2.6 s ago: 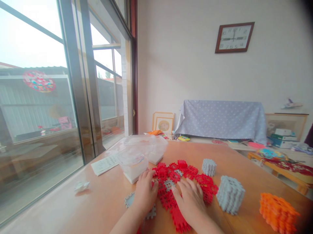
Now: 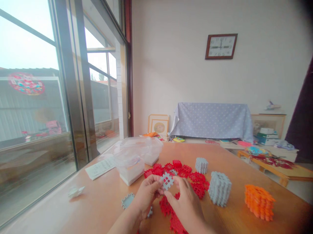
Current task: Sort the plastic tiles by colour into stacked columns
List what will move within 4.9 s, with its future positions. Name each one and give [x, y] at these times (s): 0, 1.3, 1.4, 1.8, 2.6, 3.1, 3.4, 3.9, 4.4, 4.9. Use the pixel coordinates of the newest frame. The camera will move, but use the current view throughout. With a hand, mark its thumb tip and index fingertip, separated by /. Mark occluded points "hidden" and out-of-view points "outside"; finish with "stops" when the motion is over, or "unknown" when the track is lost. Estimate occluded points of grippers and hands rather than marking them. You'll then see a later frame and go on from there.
grey lattice tile: [167, 181] [220, 177] stops
grey lattice tile: hidden [161, 189] [161, 189] [161, 189] [160, 192] [161, 192] [161, 185] [161, 181] [159, 190] [166, 204]
left hand: [163, 181]/[160, 183] [165, 178]/[162, 182] [163, 177]/[161, 181] [150, 189]/[152, 186] [158, 197]/[159, 195] [158, 196]/[160, 194] [157, 187]/[161, 189] [157, 174]/[158, 182] [158, 176]/[160, 185] [161, 181]/[159, 183]
right hand: [170, 191]/[172, 180] [220, 179]/[234, 177] [222, 180]/[235, 176] [190, 186]/[189, 181] [166, 192]/[164, 196] [167, 195]/[167, 202] [167, 193]/[161, 187] [167, 189]/[168, 174] [170, 188]/[167, 177] [168, 209]/[164, 197]

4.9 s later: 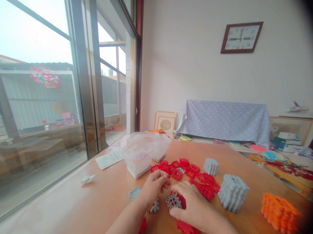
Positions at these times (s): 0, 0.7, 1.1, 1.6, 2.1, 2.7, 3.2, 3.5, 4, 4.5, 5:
grey lattice tile: [174, 201] [178, 188] [175, 179] [174, 174] [174, 175] [222, 173] [235, 179] stops
grey lattice tile: [155, 205] [155, 205] [155, 205] [155, 205] [155, 205] [155, 205] [155, 205] [155, 205] [155, 205] [148, 205] [160, 191]
left hand: [169, 177]/[167, 180] [177, 185]/[175, 187] [171, 178]/[169, 183] [169, 178]/[166, 179] [171, 180]/[167, 181] [172, 176]/[170, 179] [173, 176]/[170, 180] [172, 176]/[169, 179] [161, 167]/[160, 173] [153, 163]/[153, 171] [162, 173]/[160, 178]
right hand: [176, 207]/[172, 194] [179, 182]/[177, 186] [182, 186]/[181, 171] [180, 185]/[183, 173] [176, 185]/[181, 175] [221, 183]/[231, 179] [237, 185]/[248, 183] [238, 187]/[249, 182] [215, 191]/[218, 184] [154, 213]/[148, 208] [167, 189]/[165, 196]

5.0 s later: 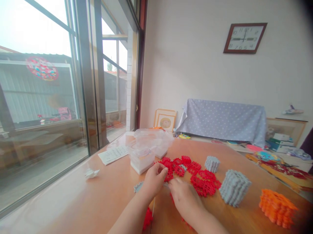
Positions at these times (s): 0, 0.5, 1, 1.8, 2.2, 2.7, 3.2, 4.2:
grey lattice tile: [167, 185] [176, 175] [178, 175] [194, 171] [237, 172] stops
solid grey tile: [138, 188] [138, 188] [138, 188] [138, 188] [138, 188] [138, 188] [138, 188] [175, 183]
left hand: [168, 169]/[166, 173] [174, 179]/[172, 173] [176, 174]/[173, 176] [180, 175]/[177, 173] [180, 173]/[177, 172] [176, 167]/[174, 169] [147, 153]/[151, 160] [170, 165]/[168, 169]
right hand: [173, 184]/[171, 191] [187, 183]/[184, 173] [182, 185]/[185, 174] [199, 181]/[205, 177] [241, 179]/[252, 180] [246, 179]/[255, 178] [165, 195]/[162, 192] [177, 179]/[176, 189]

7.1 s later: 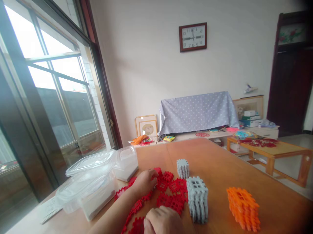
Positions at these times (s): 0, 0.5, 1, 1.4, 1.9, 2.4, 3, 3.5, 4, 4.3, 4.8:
small grey lattice tile: [151, 187] [151, 187] [151, 187] [151, 187] [154, 192] [149, 187] [153, 205] [152, 201] [153, 200] [153, 195] [155, 202]
left hand: [155, 180]/[158, 180] [142, 188]/[145, 187] [146, 185]/[145, 181] [146, 186]/[144, 177] [146, 189]/[149, 177] [147, 182]/[148, 180] [150, 213]/[151, 207] [144, 215]/[145, 192] [146, 215]/[148, 199] [151, 212]/[147, 197] [148, 219]/[155, 198]
right hand: [150, 220]/[152, 226] [154, 218]/[153, 226] [154, 217]/[154, 225] [154, 212]/[154, 221] [155, 213]/[153, 221] [156, 202]/[156, 210] [157, 200]/[157, 200] [159, 203]/[160, 195] [159, 200]/[159, 196] [158, 200]/[160, 196] [158, 196]/[153, 204]

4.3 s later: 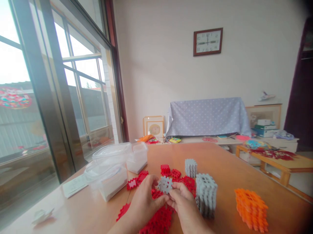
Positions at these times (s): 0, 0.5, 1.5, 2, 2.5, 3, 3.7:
small grey lattice tile: [165, 185] [166, 191] [172, 174] [205, 171] [197, 162] [203, 167] [202, 161]
left hand: [163, 198]/[160, 185] [161, 203]/[168, 186] [166, 184]/[167, 172] [199, 183]/[200, 166] [191, 170]/[188, 157] [197, 177]/[197, 164] [204, 185]/[204, 171]
right hand: [170, 189]/[170, 186] [170, 185]/[165, 193] [181, 179]/[171, 189] [169, 188]/[171, 197] outside [237, 161]/[219, 158] [234, 161]/[215, 161]

